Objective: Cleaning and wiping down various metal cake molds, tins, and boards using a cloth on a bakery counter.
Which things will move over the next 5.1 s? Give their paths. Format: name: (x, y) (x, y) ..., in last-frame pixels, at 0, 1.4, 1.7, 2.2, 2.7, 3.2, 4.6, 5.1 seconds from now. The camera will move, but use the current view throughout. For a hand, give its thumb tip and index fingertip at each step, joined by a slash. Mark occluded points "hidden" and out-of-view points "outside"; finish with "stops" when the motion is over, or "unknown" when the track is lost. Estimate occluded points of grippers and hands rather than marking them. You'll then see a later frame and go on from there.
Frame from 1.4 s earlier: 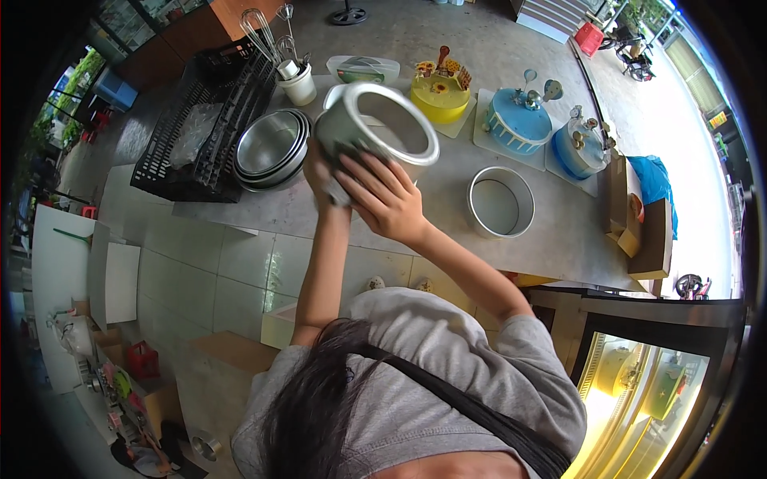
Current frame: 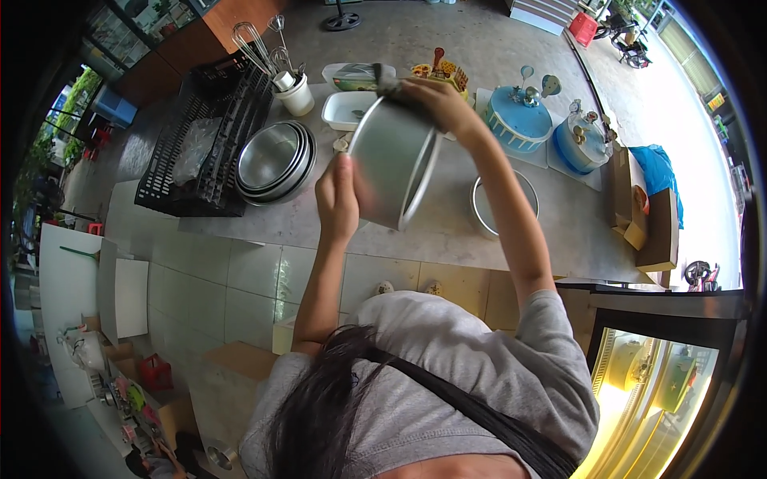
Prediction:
round aluminium cake mold with open bottom: (393, 162) (353, 123) (364, 148) (392, 136) (397, 138) (384, 137) (409, 147) (410, 154)
dark grey cloth: (393, 89) (382, 183) (384, 182) (407, 211) (397, 207) hidden (442, 172) (430, 176)
left hand: (336, 158)/(354, 162) (289, 147)/(313, 141) (290, 134)/(317, 133) (329, 136)/(350, 142) (338, 147)/(355, 145) (343, 155)/(357, 151) (349, 142)/(368, 134) (348, 135)/(372, 135)
right hand: (404, 93)/(394, 93) (376, 132)/(373, 141) (390, 201)/(398, 190) (403, 188)/(402, 191) (391, 172)/(398, 181) (394, 146)/(391, 165) (429, 179)/(436, 182) (427, 194)/(434, 195)

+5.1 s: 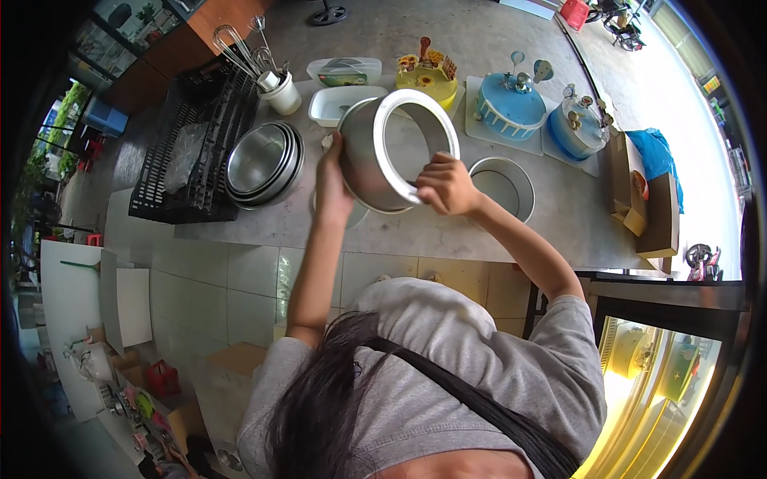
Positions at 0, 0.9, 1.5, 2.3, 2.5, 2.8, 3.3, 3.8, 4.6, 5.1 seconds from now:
round aluminium cake mold with open bottom: (397, 151) (398, 136) (407, 190) (414, 162) (433, 156) (436, 135) (422, 152) (489, 186) (505, 188) (500, 193)
dark grey cloth: (418, 172) (391, 182) (450, 166) (435, 202) (432, 210) (454, 168) (455, 184) (518, 217) (560, 266) (535, 258)
left hand: (332, 135)/(356, 132) (332, 123)/(354, 131) (364, 144)/(379, 158) (359, 127)/(382, 133) (394, 150)/(395, 153) (394, 179)/(395, 157) (439, 198)/(427, 197) (468, 242)/(457, 232) (487, 228)/(488, 229) (491, 241)/(488, 229)
right hand: (415, 192)/(424, 191) (393, 204)/(403, 196) (433, 224)/(451, 214) (409, 195)/(418, 210) (444, 170)/(414, 191) (470, 146)/(437, 166) (485, 136)/(435, 156) (531, 152)/(516, 178) (581, 241)/(574, 258) (553, 231)/(546, 249)

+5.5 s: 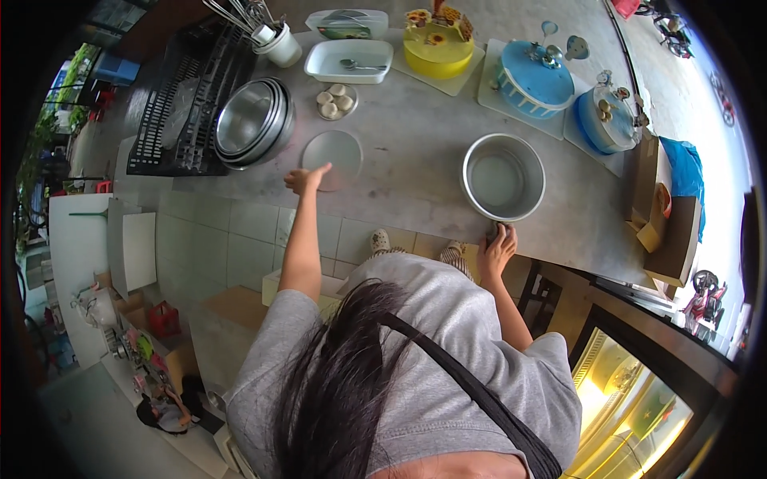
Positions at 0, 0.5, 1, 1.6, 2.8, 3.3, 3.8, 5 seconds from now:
dark grey cloth: (494, 234) (400, 184) (348, 127) (300, 112) (383, 117) (321, 129) (334, 141) (346, 143)
flat round metal base plate: (332, 159) (370, 154) (353, 121) (312, 101) (298, 153) (296, 195) (263, 107) (265, 134)
left hand: (331, 165)/(292, 169) (353, 156)/(340, 157) (327, 133)/(346, 139) (288, 124)/(310, 120) (264, 170)/(278, 168) (317, 142)/(327, 134) (245, 150)/(246, 125) (235, 116)/(273, 89)
right hand: (488, 235)/(503, 225) (401, 180)/(411, 164) (358, 137)/(355, 113) (323, 154)/(302, 124) (408, 89)/(375, 96) (329, 105)/(352, 109) (360, 103)/(336, 108) (354, 160)/(352, 157)

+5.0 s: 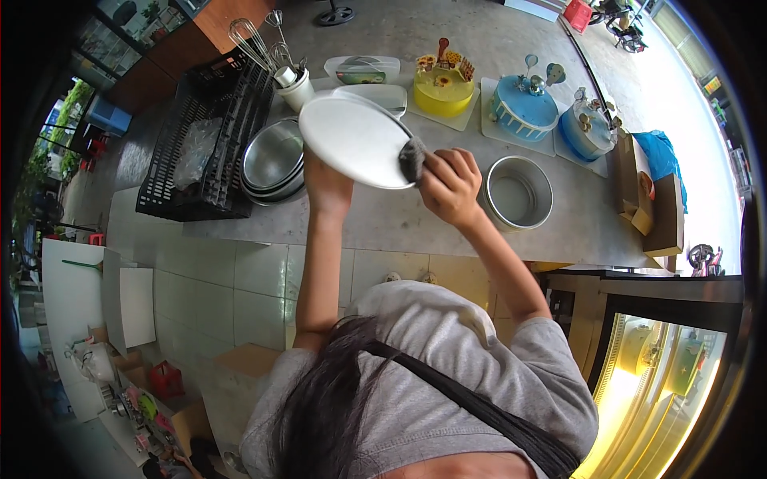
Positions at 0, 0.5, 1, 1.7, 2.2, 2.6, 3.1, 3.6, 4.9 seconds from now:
dark grey cloth: (412, 160) (409, 126) (357, 113) (406, 107) (448, 125) (443, 115) (444, 149) (463, 132) (437, 130)
flat round metal base plate: (358, 141) (393, 141) (406, 126) (393, 159) (422, 144) (415, 165) (441, 142) (420, 159) (403, 149)
left hand: (303, 131)/(333, 112) (348, 141)/(364, 125) (353, 118)/(375, 125) (378, 149)/(378, 147) (394, 177)/(396, 156) (398, 158)/(397, 149) (406, 184)/(407, 159) (384, 155)/(387, 147) (361, 145)/(381, 152)
right hand: (418, 177)/(421, 172) (419, 143)/(418, 107) (377, 129)/(370, 93) (425, 79)/(410, 106) (452, 97)/(432, 108) (455, 90)/(445, 115) (468, 113)/(443, 122) (492, 100)/(465, 111) (425, 129)/(442, 88)

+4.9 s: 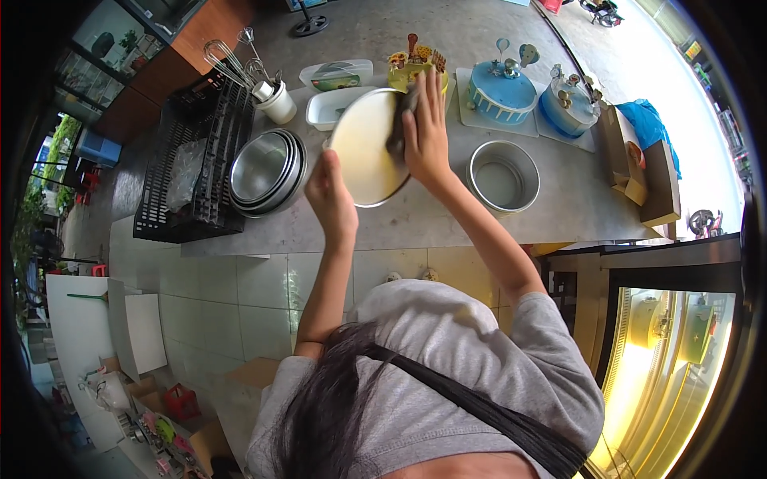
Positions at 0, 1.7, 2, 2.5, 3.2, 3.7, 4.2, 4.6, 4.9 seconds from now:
dark grey cloth: (401, 125) (385, 148) (392, 130) (365, 140) (386, 145) (388, 104) (379, 155) (420, 147) (454, 156)
flat round metal base plate: (370, 147) (369, 146) (360, 157) (392, 167) (371, 127) (407, 135) (385, 116) (415, 124) (481, 123)
left hand: (329, 149)/(350, 154) (330, 157)/(346, 158) (310, 163)/(331, 161) (348, 155)/(362, 164) (317, 146)/(335, 142) (346, 133)/(362, 129) (332, 119)/(353, 117) (361, 115)/(374, 112) (421, 106)/(431, 107)
right hand: (390, 125)/(400, 83) (368, 168)/(379, 128) (394, 130)/(400, 91) (365, 145)/(353, 109) (383, 166)/(379, 134) (380, 140)/(379, 111) (375, 182)/(374, 158) (408, 176)/(410, 150) (450, 183)/(453, 161)

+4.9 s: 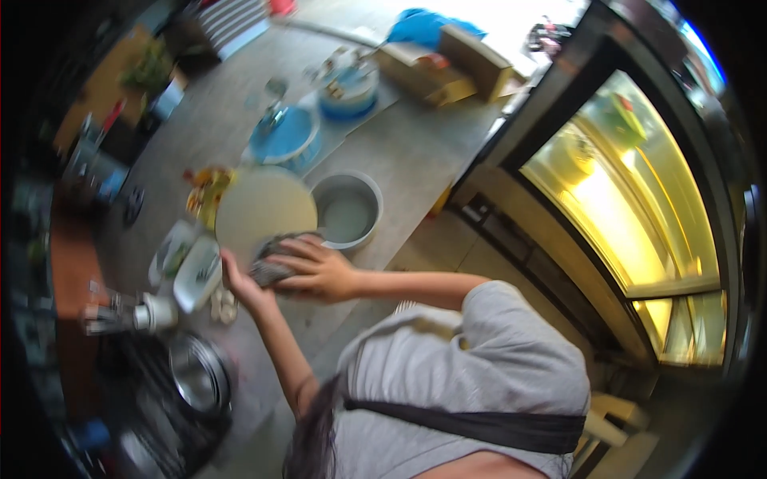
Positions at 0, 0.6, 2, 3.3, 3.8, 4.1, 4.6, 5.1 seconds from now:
dark grey cloth: (278, 260) (376, 172) (412, 256) (314, 292) (343, 267) (265, 305) (219, 320) (220, 312)
flat round metal base plate: (266, 220) (332, 174) (338, 218) stops
stainless steel mixing bowl: (192, 376) (192, 376) (192, 376) (242, 305) (287, 309) (270, 295) (257, 305) (229, 320)
left hand: (222, 252)/(233, 237) (277, 193)/(289, 190) (218, 326)/(207, 323) (279, 356)/(281, 344) (244, 338)/(243, 320) (235, 340)/(223, 324) (219, 353)/(207, 336) (202, 372)/(192, 354)
right hand: (296, 280)/(280, 267) (366, 157)/(365, 165) (399, 252)/(406, 248) (283, 269)/(278, 269) (330, 251)/(324, 236) (265, 282)/(266, 261) (231, 324)/(213, 314) (240, 320)/(217, 318)

